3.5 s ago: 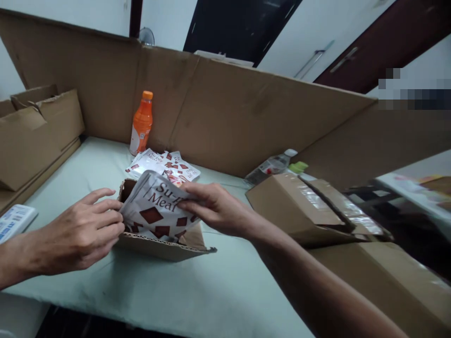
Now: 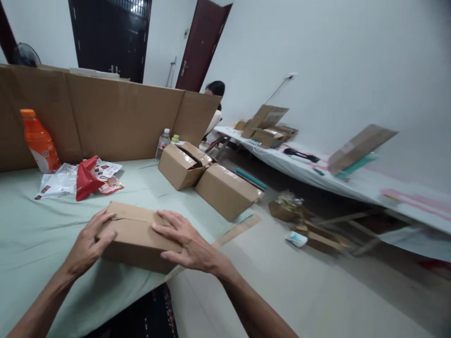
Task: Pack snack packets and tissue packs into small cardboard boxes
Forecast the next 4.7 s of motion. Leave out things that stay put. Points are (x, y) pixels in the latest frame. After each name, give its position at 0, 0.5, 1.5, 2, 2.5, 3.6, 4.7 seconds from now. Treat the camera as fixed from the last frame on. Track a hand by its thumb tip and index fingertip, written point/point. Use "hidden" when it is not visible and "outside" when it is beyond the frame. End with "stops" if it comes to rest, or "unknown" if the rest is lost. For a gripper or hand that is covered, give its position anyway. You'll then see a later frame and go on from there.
small cardboard box: (137, 237) (211, 199) stops
small cardboard box with clear tape: hidden hidden outside outside (63, 240) (58, 239) (64, 240)
red snack bag: (87, 178) (87, 178) (87, 178) (87, 178) (87, 178) (151, 231) (152, 146)
left hand: (115, 229)/(117, 215) (162, 241)/(164, 217) outside outside (22, 276)/(42, 276) (132, 286)/(118, 246) (44, 262)/(47, 246)
right hand: (161, 256)/(150, 226) (224, 206)/(225, 193) (119, 275)/(108, 259) (118, 256)/(114, 243) (100, 187)/(103, 190) (163, 230)/(159, 233) (128, 196)/(139, 193)

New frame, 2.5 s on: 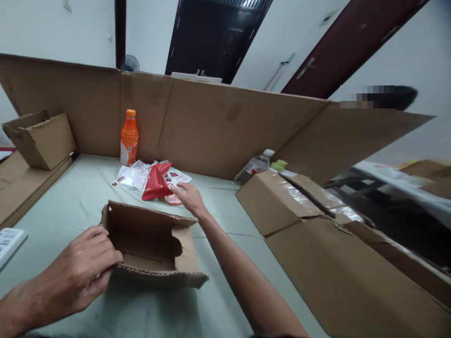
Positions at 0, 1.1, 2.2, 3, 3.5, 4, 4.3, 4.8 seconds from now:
small cardboard box with clear tape: (149, 244) (138, 234) (142, 237) (153, 238) stops
red snack bag: (157, 182) (241, 279) (371, 181) (130, 245) (155, 246) stops
white Su Meat snack packet: (179, 177) (179, 177) (179, 177) (179, 177) (178, 178) (196, 162) (178, 185) (142, 235)
left hand: (107, 256)/(122, 266) outside/(189, 272) (129, 257)/(133, 240) (113, 253)/(129, 236) (119, 256)/(124, 262) (119, 247)/(123, 258) (119, 247)/(121, 257) (117, 262)/(124, 259)
right hand: (170, 188)/(170, 192) (260, 288)/(245, 285) (259, 237)/(271, 236) (145, 255)/(139, 259) (183, 177)/(184, 179) (195, 162)/(199, 160) (196, 194)/(188, 198) (151, 207)/(141, 209)

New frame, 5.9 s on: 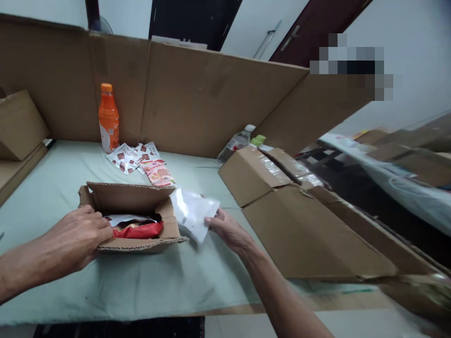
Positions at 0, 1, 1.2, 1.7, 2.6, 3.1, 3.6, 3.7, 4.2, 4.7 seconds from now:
small cardboard box with clear tape: (130, 218) (137, 222) (141, 220) (136, 222) (132, 223) (211, 188) (224, 174) stops
small cardboard box with torn flaps: (20, 125) (20, 125) (20, 125) (20, 125) (20, 125) (20, 125) (20, 125) (20, 125) (7, 133) (76, 192)
white Su Meat snack packet: (194, 212) (173, 194) (119, 214) (111, 216) hidden hidden hidden hidden hidden hidden
left hand: (96, 241)/(101, 248) (102, 237)/(104, 248) (102, 240)/(105, 250) (81, 239)/(82, 211) (102, 233)/(112, 209) (181, 215)/(190, 193) (112, 235)/(121, 220) (98, 231)/(104, 215) (1, 122)/outside (20, 199)/(28, 200)
right hand: (204, 217)/(202, 209) (181, 198)/(178, 206) (130, 210)/(128, 218) (142, 187)/(138, 182) (165, 246)/(150, 212) (232, 201)/(236, 186) (219, 185)/(231, 173) (193, 203)/(195, 194) (146, 222)/(145, 210) (152, 212)/(149, 205)

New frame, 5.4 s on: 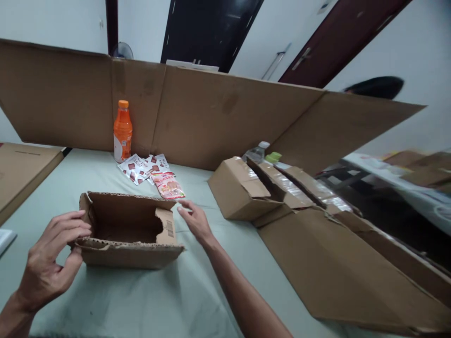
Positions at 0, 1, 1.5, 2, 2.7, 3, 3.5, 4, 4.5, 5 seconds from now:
small cardboard box with torn flaps: (129, 232) hidden hidden (132, 232) (127, 244) (127, 244) (121, 253) (128, 235) (132, 234) (124, 247)
white Su Meat snack packet: (136, 169) (137, 168) (144, 168) (153, 167) (229, 265) (277, 195) (120, 240) (118, 231) stops
pink snack packet: (168, 185) (168, 185) (168, 185) (168, 185) (168, 185) (168, 185) (168, 185) (168, 185) (182, 215) (143, 212)
right hand: (176, 204)/(176, 202) (143, 171)/(147, 167) unknown

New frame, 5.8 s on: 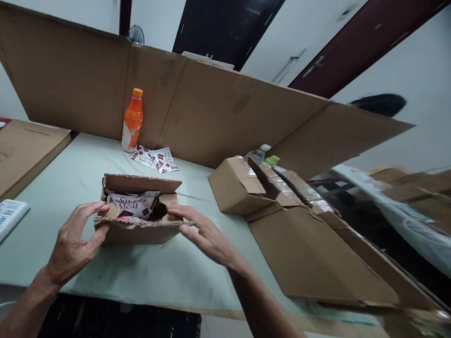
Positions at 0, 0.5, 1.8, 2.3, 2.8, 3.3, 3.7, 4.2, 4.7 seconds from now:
small cardboard box with torn flaps: (139, 213) (146, 214) (223, 245) (286, 233) (313, 260) (313, 260) (313, 260) (313, 260) (259, 238)
left hand: (102, 222)/(105, 205) (105, 215)/(109, 193) (182, 221)/(189, 203) (197, 263)/(206, 243) (239, 300)/(208, 246) outside/(236, 330) outside/(237, 337) (192, 328)/(203, 318) (149, 252)/(154, 238)
right hand: (179, 223)/(169, 210) (174, 196)/(169, 184) (229, 264)/(235, 232) (279, 242)/(317, 236) (262, 205)/(251, 195) (275, 181)/(258, 171) (263, 190)/(240, 181) (274, 208)/(281, 197) (245, 230)/(236, 220)

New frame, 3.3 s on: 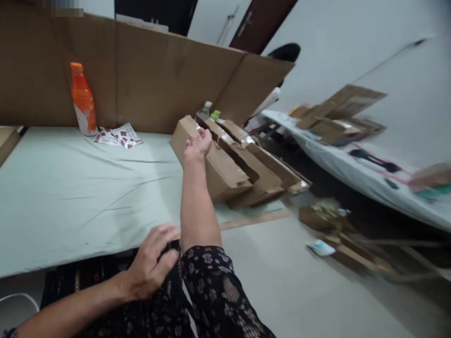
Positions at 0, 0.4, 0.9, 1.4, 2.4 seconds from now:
small cardboard box with torn flaps: (222, 176) (222, 176) (222, 176) (192, 173) (122, 190)
left hand: (177, 252)/(187, 235) (184, 259)/(191, 240) (164, 250)/(172, 242) (123, 213)/(126, 202) (93, 221)/(104, 217)
right hand: (208, 134)/(197, 130) (202, 143)/(187, 142) (205, 152)/(210, 143) (191, 174)/(186, 170) (129, 196)/(129, 195)

